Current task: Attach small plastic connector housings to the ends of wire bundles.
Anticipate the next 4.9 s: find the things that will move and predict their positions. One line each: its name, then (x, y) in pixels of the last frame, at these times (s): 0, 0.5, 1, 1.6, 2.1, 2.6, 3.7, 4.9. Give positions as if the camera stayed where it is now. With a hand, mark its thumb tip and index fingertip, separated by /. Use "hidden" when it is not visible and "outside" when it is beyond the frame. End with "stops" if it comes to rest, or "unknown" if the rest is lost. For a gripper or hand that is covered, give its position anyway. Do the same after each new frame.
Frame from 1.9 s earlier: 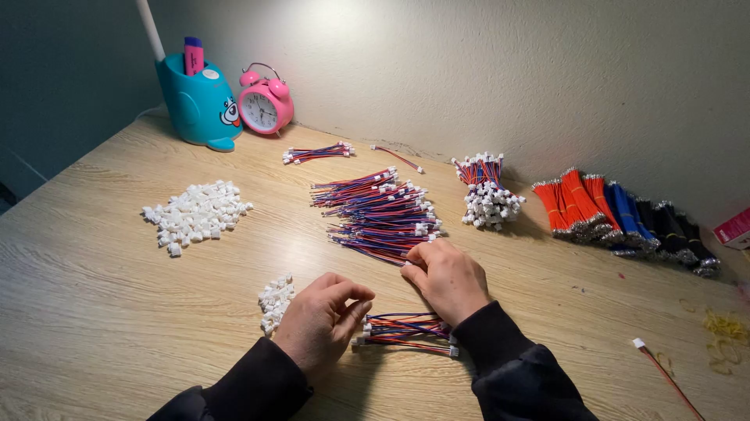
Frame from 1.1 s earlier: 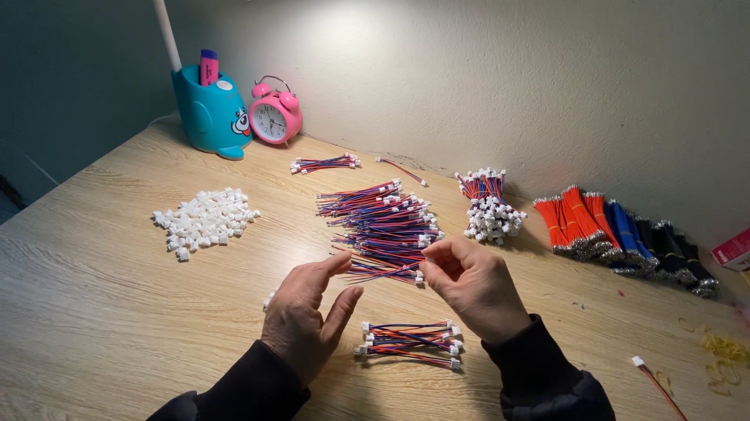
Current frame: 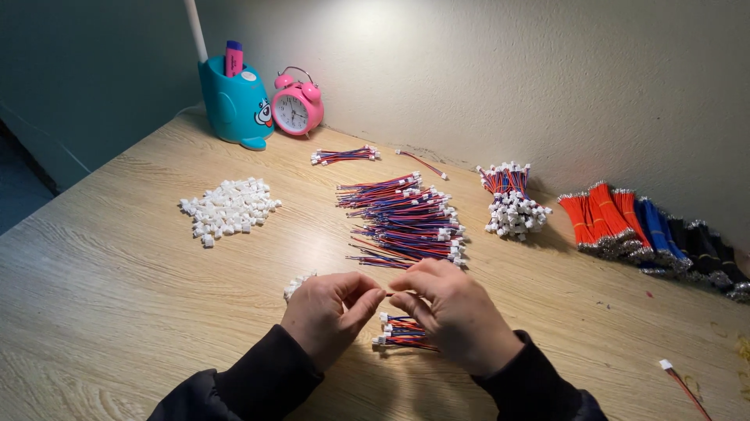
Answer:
left hand: (382, 292)/(379, 302) (379, 285)/(378, 286) (372, 280)/(374, 285) (321, 274)/(318, 267) (319, 295)/(331, 294) (346, 298)/(341, 295) (374, 293)/(378, 281) (373, 296)/(378, 284)
right hand: (393, 298)/(391, 291) (397, 287)/(399, 298) (393, 287)/(390, 278) (391, 293)/(395, 305) (387, 296)/(390, 306) (387, 297)/(391, 309) (394, 299)/(398, 311) (393, 300)/(399, 316)

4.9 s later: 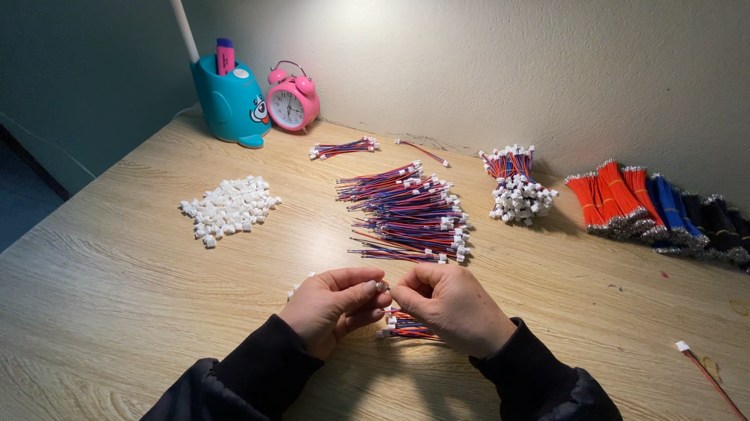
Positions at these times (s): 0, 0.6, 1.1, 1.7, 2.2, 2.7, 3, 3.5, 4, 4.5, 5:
red and blue wire bundle: (393, 289) (394, 290) (389, 290) (391, 288) (384, 286) (388, 279) (390, 279) (389, 281) (389, 279) (435, 299) (435, 299)
left hand: (376, 288)/(382, 276) (379, 290)/(383, 280) (381, 288)/(385, 282) (381, 285)/(385, 280) (373, 279)/(377, 272) (374, 279)/(377, 273) (374, 279)/(377, 273) (378, 280)/(380, 276) (379, 278)/(381, 272) (394, 291)/(397, 287) (410, 325)/(414, 310)
right hand: (396, 292)/(403, 308) (396, 293)/(404, 307) (393, 291)/(395, 305) (397, 287)/(398, 304) (384, 293)/(378, 294) (395, 286)/(398, 292) (395, 285)/(403, 290) (391, 285)/(400, 292) (392, 280)/(400, 290) (452, 249)/(448, 247) (436, 269)/(440, 267)

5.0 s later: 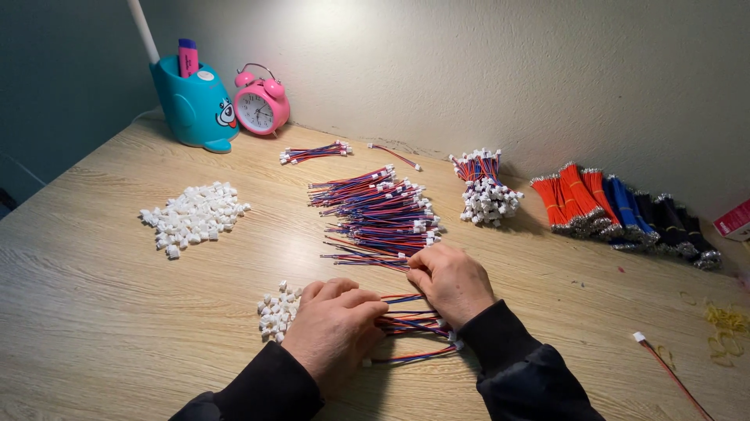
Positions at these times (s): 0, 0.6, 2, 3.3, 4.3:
red and blue wire bundle: (373, 263) (382, 268) (365, 292) (361, 296) (359, 301)
left hand: (383, 330)/(386, 314) (362, 289)/(364, 273) (356, 288)/(357, 300) (353, 290)/(351, 300) (321, 310)/(310, 308)
right hand: (408, 272)/(413, 270) (421, 257)/(417, 261) (366, 295)/(370, 305) (367, 292)/(370, 303) (363, 303)/(367, 315)

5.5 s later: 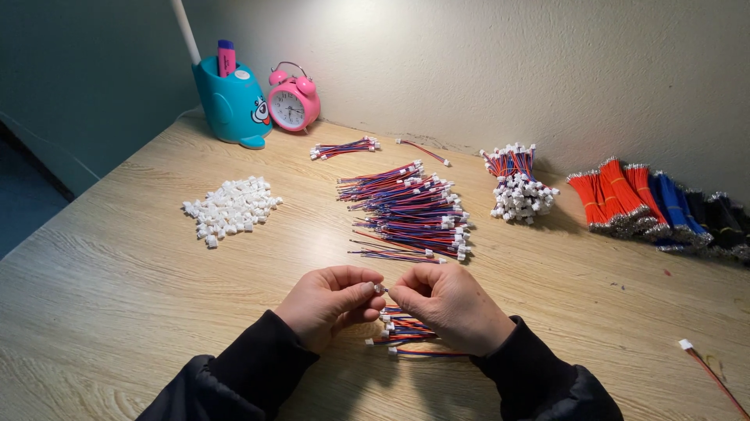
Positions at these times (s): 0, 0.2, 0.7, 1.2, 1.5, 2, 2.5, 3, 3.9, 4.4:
red and blue wire bundle: (390, 291) (392, 292) (389, 291) (388, 289) (389, 286) (380, 283) (389, 284) (392, 286) (414, 306) (414, 306)
red and blue wire bundle: (396, 257) (396, 257) (396, 257) (396, 257) (396, 257) (396, 257) (396, 257) (396, 257) (398, 259) (412, 268)
small white connector housing: (379, 288) (381, 289) (382, 291) (381, 287) (384, 286) (375, 279) (378, 281) (382, 284) (383, 309) (383, 309)
left hand: (374, 287)/(379, 281) (375, 288)/(380, 282) (379, 290)/(383, 288) (377, 283)/(381, 277) (382, 284)/(386, 283) (373, 277)/(375, 273) (375, 280)/(379, 277) (379, 280)/(384, 279) (379, 292)/(388, 285) (387, 279)/(377, 235)
right hand: (392, 290)/(397, 305) (394, 291)/(399, 306) (392, 294)/(399, 306) (396, 292)/(397, 303) (396, 287)/(397, 302) (383, 293)/(384, 295) (397, 289)/(403, 295) (392, 288)/(400, 293) (437, 264)/(443, 264) (445, 267)/(446, 270)

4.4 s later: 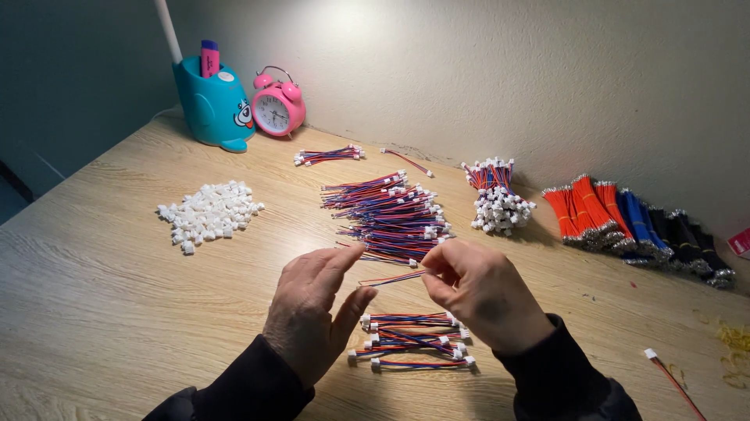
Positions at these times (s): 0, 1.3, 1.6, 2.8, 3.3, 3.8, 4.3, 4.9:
red and blue wire bundle: (396, 278) (380, 292) (377, 295) stops
left hand: (372, 289)/(362, 244) (361, 287)/(366, 283) (364, 294)/(365, 297) (320, 288)/(311, 283) (329, 274)/(324, 279) (364, 299)/(367, 297) (363, 292)/(365, 297) (364, 293)/(368, 297)
right hand: (428, 277)/(429, 281) (387, 291)/(391, 303) (382, 293)/(389, 305) (376, 297)/(381, 309) (375, 300)/(381, 315) (376, 299)/(382, 313) (376, 296)/(381, 316) (377, 296)/(384, 309)

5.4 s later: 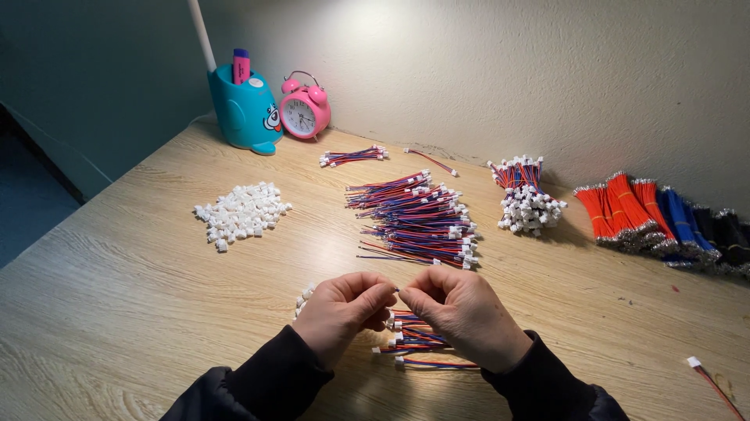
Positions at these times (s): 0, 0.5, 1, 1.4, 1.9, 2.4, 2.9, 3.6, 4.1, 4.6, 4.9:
left hand: (390, 287)/(393, 294) (385, 293)/(385, 275) (386, 297)/(384, 271) (389, 300)/(388, 274) (391, 302)/(391, 276) (386, 294)/(383, 268) (384, 292)/(380, 269) (385, 297)/(384, 270) (382, 289)/(379, 265) (387, 290)/(384, 267) (389, 291)/(384, 267)
right hand: (402, 292)/(410, 304) (404, 293)/(413, 308) (405, 292)/(417, 311) (404, 296)/(416, 313) (403, 298)/(407, 311) (400, 294)/(398, 295) (407, 296)/(413, 307) (406, 301)/(412, 306) (396, 293)/(402, 300) (394, 291)/(400, 300) (406, 296)/(413, 298)

